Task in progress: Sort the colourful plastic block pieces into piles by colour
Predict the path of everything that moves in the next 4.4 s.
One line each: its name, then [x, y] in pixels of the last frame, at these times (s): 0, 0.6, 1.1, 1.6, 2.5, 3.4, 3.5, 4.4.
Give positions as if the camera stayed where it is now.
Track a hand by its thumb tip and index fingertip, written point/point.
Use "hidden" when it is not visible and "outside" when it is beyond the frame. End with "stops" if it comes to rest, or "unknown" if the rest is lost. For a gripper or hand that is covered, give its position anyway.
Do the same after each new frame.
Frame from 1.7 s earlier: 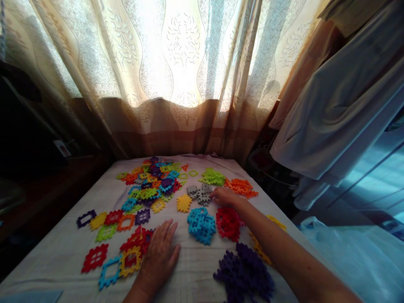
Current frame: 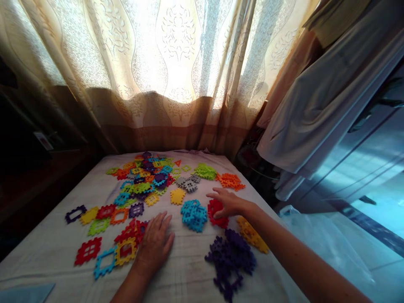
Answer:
pile of red block pieces: [217, 213] [214, 201] [213, 193] stops
pile of yellow block pieces: [251, 233] [251, 233] [251, 233] [259, 228] [243, 210] [248, 212] stops
pile of purple block pieces: [230, 261] [230, 261] [230, 261] [230, 261] [230, 261] [228, 254] [228, 249] [238, 240]
left hand: [169, 232]/[172, 216] [169, 232]/[171, 216] [168, 231]/[171, 216] [169, 231]/[171, 217] [169, 231]/[171, 217] [168, 231]/[171, 217] [169, 231]/[171, 217] [178, 233]/[184, 214]
right hand: [215, 218]/[206, 195] [215, 213]/[206, 195] [216, 200]/[211, 184] [258, 247]/[255, 218] [241, 217]/[242, 200] [221, 293]/[209, 258] [220, 278]/[208, 249] [211, 237]/[203, 228]

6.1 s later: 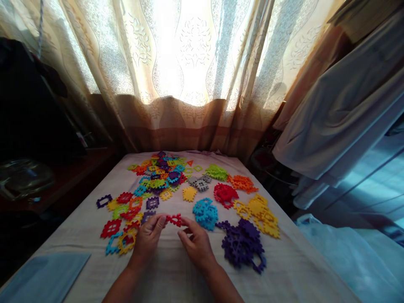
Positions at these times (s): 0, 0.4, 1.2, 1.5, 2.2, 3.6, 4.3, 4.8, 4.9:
red triangle piece: [174, 220] [206, 191] [219, 192] hidden hidden hidden hidden hidden hidden
yellow square frame piece: [126, 242] [126, 242] [126, 242] [126, 242] [130, 238] [157, 218] stops
left hand: [163, 217]/[166, 218] [165, 220]/[168, 213] [169, 222]/[171, 218] [168, 223]/[172, 220] [127, 228]/[127, 229] [169, 231]/[172, 216] stops
right hand: [180, 232]/[178, 219] [211, 197]/[208, 199] [221, 197]/[218, 197] [198, 224]/[194, 222] [193, 240]/[187, 237] [223, 189]/[222, 189] [240, 193]/[238, 193] [241, 214]/[239, 210] [242, 214]/[239, 209]

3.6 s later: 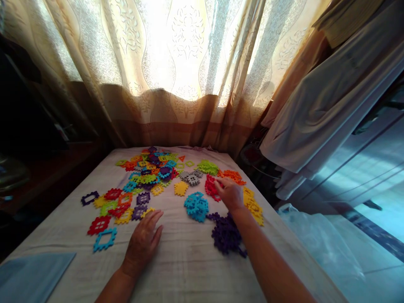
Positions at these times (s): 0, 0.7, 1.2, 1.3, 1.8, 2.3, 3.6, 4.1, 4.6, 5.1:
pile of yellow block pieces: [252, 205] [252, 205] [242, 202] [243, 203] [251, 209] [247, 208] [248, 205] stops
left hand: [161, 226]/[163, 211] [159, 227]/[163, 214] [160, 227]/[164, 214] [159, 227]/[164, 214] [160, 227]/[164, 214] [160, 227]/[164, 214] [160, 227]/[164, 214] [160, 229]/[166, 221] [102, 196]/[96, 190] [132, 204]/[129, 197]
right hand: [214, 184]/[213, 184] [229, 187]/[227, 187] [230, 207]/[228, 203] [231, 207]/[228, 202] [237, 192]/[236, 188] [235, 203]/[234, 198] [250, 204]/[248, 196] [192, 209]/[187, 204] [172, 228]/[166, 223] [172, 227]/[166, 225]

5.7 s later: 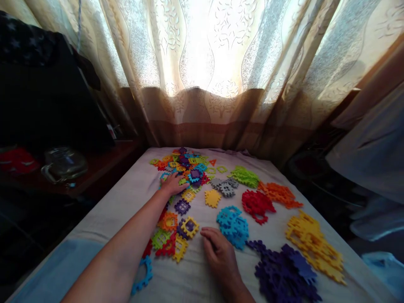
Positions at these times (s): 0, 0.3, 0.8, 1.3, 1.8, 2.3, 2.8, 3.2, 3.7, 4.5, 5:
yellow window piece: [179, 248] [179, 248] [179, 248] [179, 248] [179, 248] [179, 248] [179, 248] [179, 248] [179, 248] outside [183, 289]
left hand: [189, 184]/[184, 178] [182, 201]/[180, 191] [155, 219]/[152, 208] [153, 215]/[152, 206] [146, 212]/[147, 204] [145, 211]/[147, 205] [144, 210]/[146, 204] [144, 210]/[146, 204] [144, 210]/[147, 203] [140, 217]/[146, 210] [142, 241]/[148, 227]
right hand: [207, 239]/[199, 235] [207, 239]/[199, 236] [199, 176]/[201, 168] [188, 172]/[194, 170] [201, 167]/[206, 165] [192, 171]/[198, 171] [188, 176]/[191, 172] [186, 180]/[189, 177] [171, 200]/[171, 202] outside/[175, 288] [192, 294]/[187, 287]

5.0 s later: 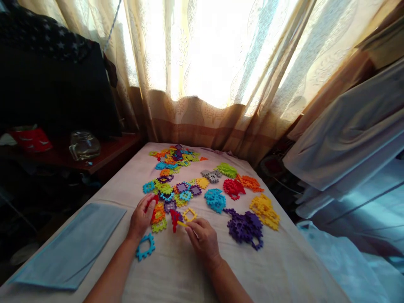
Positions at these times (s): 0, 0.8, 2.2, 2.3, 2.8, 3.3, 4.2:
yellow window piece: [183, 225] [192, 219] [202, 178] [201, 181] stops
left hand: [153, 201]/[155, 197] [171, 217]/[172, 202] [154, 205]/[156, 200] [153, 205]/[155, 200] [153, 205]/[154, 199] [151, 204]/[153, 199] [152, 201]/[154, 196]
right hand: [189, 227]/[185, 228] [197, 219]/[197, 229] [207, 177]/[206, 182] [206, 177]/[205, 181] [182, 189]/[184, 189] [182, 185]/[185, 185] [198, 202]/[193, 197]

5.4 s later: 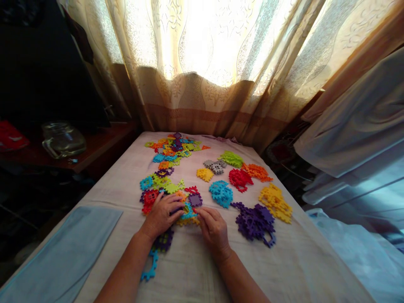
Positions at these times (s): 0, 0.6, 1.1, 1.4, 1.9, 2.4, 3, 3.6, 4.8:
blue gear piece: [193, 216] [221, 189] [219, 189] hidden hidden hidden hidden hidden hidden
blue frame piece: [186, 210] [186, 210] [186, 210] [186, 210] [188, 209] [221, 186] [219, 187] hidden hidden
lime green frame piece: hidden hidden hidden hidden [184, 213] [184, 213] [184, 213] [181, 213] [192, 200]
left hand: [182, 211]/[185, 207] [181, 213]/[186, 206] [181, 210]/[184, 206] [180, 208]/[183, 204] [179, 205]/[181, 203] [178, 208]/[180, 202] [177, 205]/[180, 197] [139, 191]/[143, 186] [182, 208]/[185, 202]
right hand: [200, 216]/[193, 210] [230, 185]/[228, 184] [226, 191]/[222, 190] [196, 211]/[193, 205] [190, 215]/[187, 212] [229, 180]/[229, 181] [225, 192]/[221, 190] [183, 220]/[182, 215] [202, 195]/[199, 203]

